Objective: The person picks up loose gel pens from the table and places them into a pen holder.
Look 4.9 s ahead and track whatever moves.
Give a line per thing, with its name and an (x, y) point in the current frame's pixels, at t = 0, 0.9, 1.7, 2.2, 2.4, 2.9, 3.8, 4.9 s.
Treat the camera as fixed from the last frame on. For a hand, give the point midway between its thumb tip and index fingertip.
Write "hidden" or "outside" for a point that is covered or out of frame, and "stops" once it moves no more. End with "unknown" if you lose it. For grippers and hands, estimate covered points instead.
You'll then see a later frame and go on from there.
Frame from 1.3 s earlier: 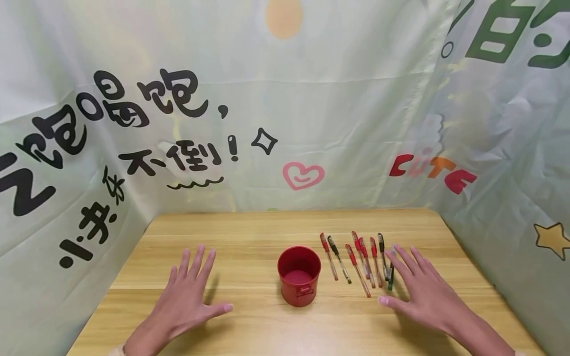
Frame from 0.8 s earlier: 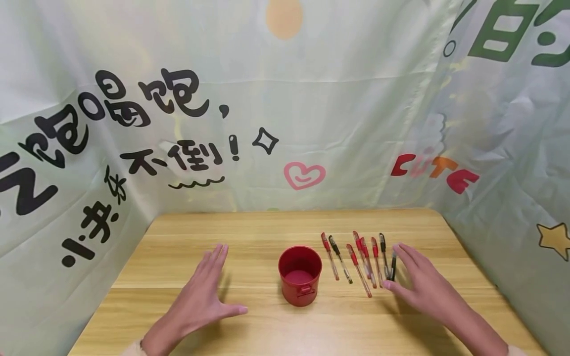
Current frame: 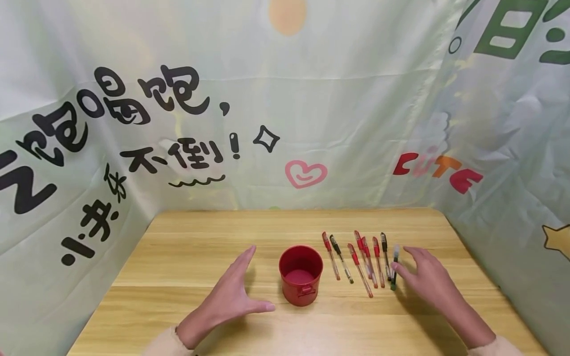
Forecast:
black pen with translucent cap and green end: (395, 269) (395, 269) (395, 269) (396, 269) (396, 268) (396, 269) (405, 264) (368, 240)
left hand: (269, 274) (295, 273) (299, 276) stops
right hand: (404, 257) (409, 255) (404, 251) (405, 261) (404, 261) (403, 262) (409, 257) (369, 228)

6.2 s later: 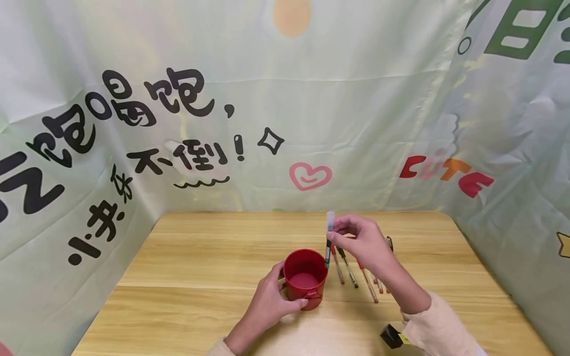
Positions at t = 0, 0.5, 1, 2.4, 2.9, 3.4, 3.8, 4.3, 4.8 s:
black pen with translucent cap and green end: (329, 240) (310, 255) (301, 268) (296, 280) (296, 276) stops
right hand: (334, 235) (313, 251) (303, 268) (299, 283) (299, 277) (302, 261) (316, 247) (333, 235) (334, 238)

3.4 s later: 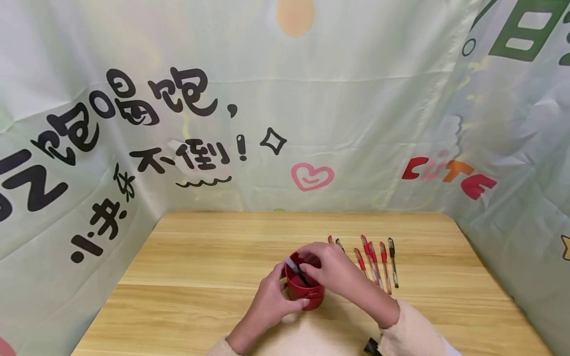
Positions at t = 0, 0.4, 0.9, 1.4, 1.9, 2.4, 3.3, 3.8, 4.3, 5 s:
red gel pen: (330, 240) (330, 240) (330, 240) (330, 240) (330, 240) (330, 240) (337, 264) stops
right hand: (303, 262) (318, 247) (335, 236) (336, 239) (336, 243) (340, 249) (340, 248) (339, 245) (337, 243) (336, 249)

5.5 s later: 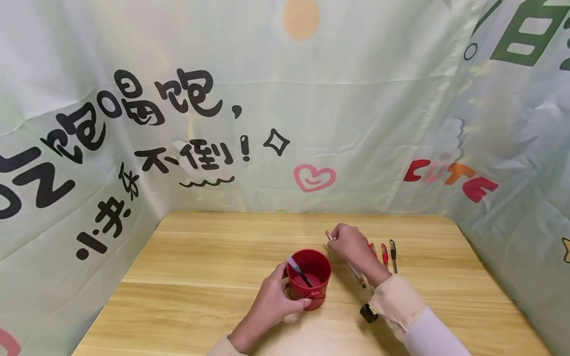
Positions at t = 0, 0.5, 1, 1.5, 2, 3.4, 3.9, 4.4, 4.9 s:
red gel pen: (345, 257) (344, 253) (341, 248) (337, 241) (326, 235) (304, 249) (303, 259) (303, 264) (302, 267)
right hand: (337, 243) (337, 238) (336, 232) (332, 225) (323, 221) (298, 239) (297, 249) (297, 256) (298, 258)

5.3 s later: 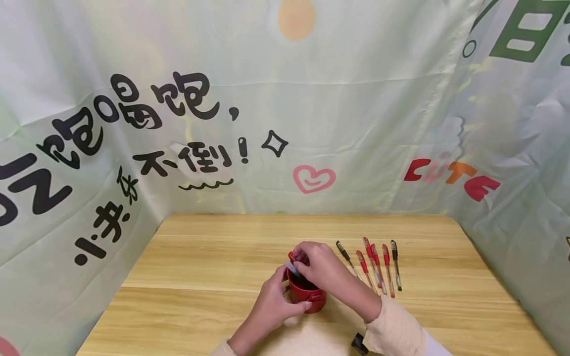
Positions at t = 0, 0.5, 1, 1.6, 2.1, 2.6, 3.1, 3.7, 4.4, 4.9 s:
right hand: (298, 262) (300, 261) (309, 250) (333, 229) (342, 236) (344, 240) (345, 246) (351, 249) (348, 253) (345, 248)

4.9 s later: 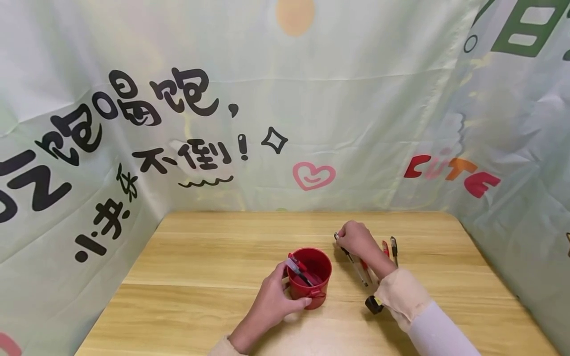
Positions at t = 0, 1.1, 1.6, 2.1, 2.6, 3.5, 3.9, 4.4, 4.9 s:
black gel pen with clear barrel: (351, 260) (339, 241) (328, 234) (310, 232) (307, 253) (309, 266) (309, 268) stops
right hand: (345, 245) (332, 220) (324, 213) (308, 220) (300, 239) (304, 254) stops

